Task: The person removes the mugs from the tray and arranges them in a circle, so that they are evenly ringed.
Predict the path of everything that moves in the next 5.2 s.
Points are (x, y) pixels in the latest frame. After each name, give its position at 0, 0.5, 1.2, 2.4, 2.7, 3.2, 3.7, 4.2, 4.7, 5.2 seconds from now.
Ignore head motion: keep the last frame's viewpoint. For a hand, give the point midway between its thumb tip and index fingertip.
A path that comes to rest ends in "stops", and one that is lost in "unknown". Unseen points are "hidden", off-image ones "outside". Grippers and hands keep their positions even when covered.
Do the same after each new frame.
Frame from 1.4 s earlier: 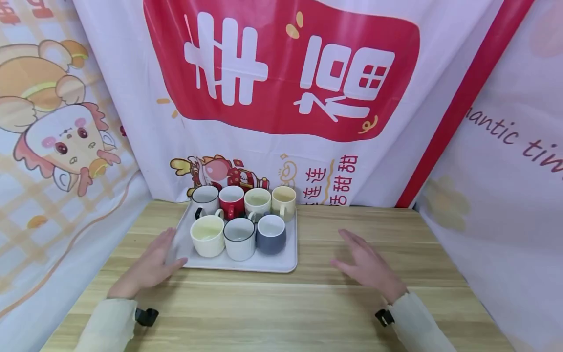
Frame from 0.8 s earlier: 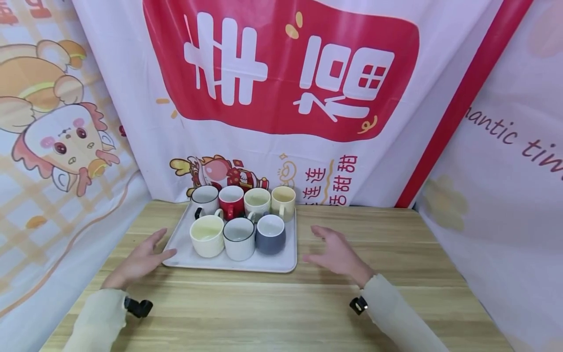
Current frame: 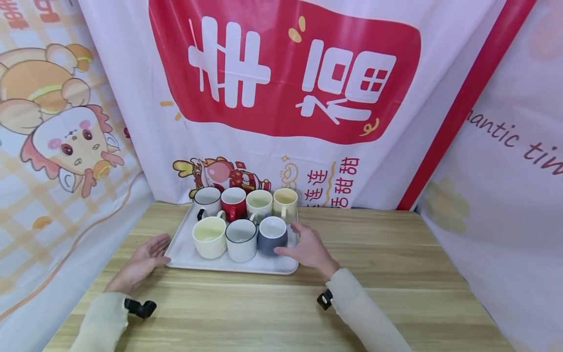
dark gray mug: (273, 237) (273, 237) (273, 236) (277, 242) (288, 240) (313, 230) (323, 228) stops
right hand: (276, 237) (269, 233) (267, 231) (272, 237) (283, 236) (308, 225) (318, 222) (320, 222) (325, 220) (328, 214)

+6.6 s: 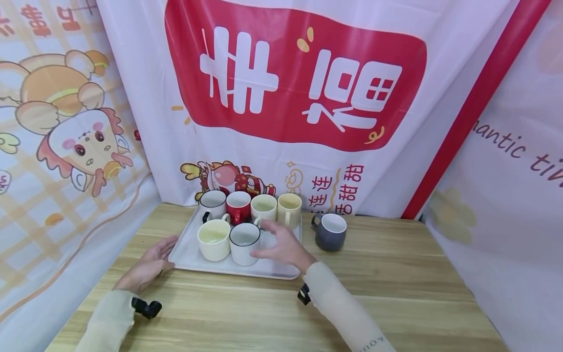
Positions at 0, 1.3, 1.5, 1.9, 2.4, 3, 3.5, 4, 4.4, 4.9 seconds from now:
white mug with black rim: (245, 244) (246, 246) (246, 249) (252, 252) (267, 256) (318, 263) (356, 259) (363, 246) (363, 237) (361, 234)
right hand: (252, 236) (240, 240) (241, 242) (247, 244) (262, 248) (313, 255) (350, 251) (359, 238) (359, 229) (356, 225)

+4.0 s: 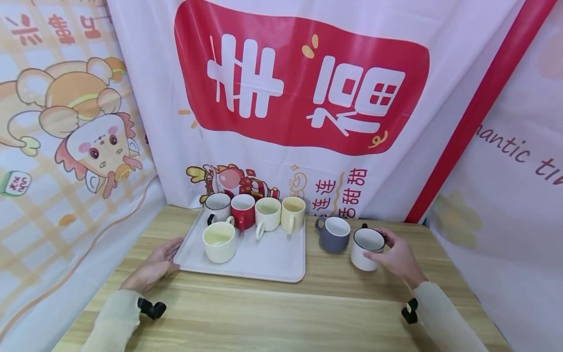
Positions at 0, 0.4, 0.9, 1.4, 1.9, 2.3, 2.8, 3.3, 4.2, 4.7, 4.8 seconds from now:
white mug with black rim: (367, 249) (366, 240) (365, 237) stops
right hand: (362, 241) (362, 232) (360, 229) (362, 226) (348, 221) (305, 228) (255, 236) (228, 237) (215, 234) (216, 241) (217, 242)

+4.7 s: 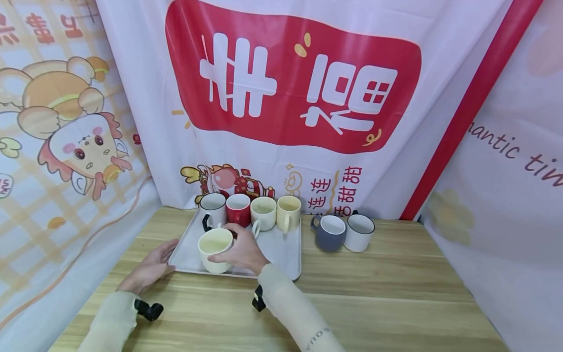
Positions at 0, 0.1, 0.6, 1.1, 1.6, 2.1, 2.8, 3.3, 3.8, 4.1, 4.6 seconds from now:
wide cream mug: (216, 250) (218, 251) (240, 258) (286, 264) (340, 267) (379, 264) (389, 249) (389, 245) stops
right hand: (211, 242) (213, 242) (234, 249) (280, 256) (334, 258) (374, 254) (385, 239) (385, 237) (382, 237) (383, 233) (362, 218)

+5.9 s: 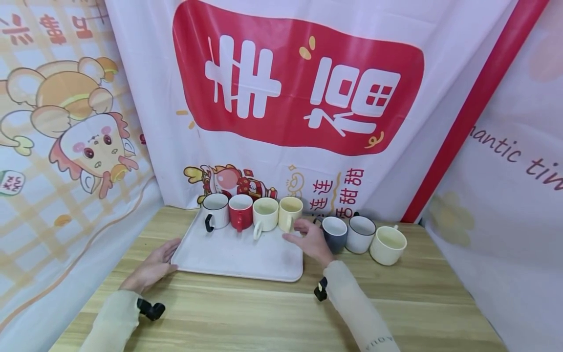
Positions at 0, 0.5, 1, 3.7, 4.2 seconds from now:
tall yellow mug: (290, 213) (290, 213) (292, 215) hidden (397, 270)

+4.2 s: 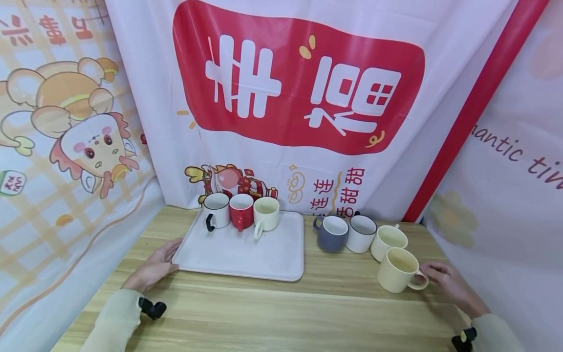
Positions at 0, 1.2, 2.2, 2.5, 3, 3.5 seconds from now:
pale green mug: (267, 214) (267, 214) (267, 214) (266, 213) (267, 218) (269, 233)
right hand: (414, 267) (302, 232) (252, 230) (250, 226) (263, 229) (274, 237)

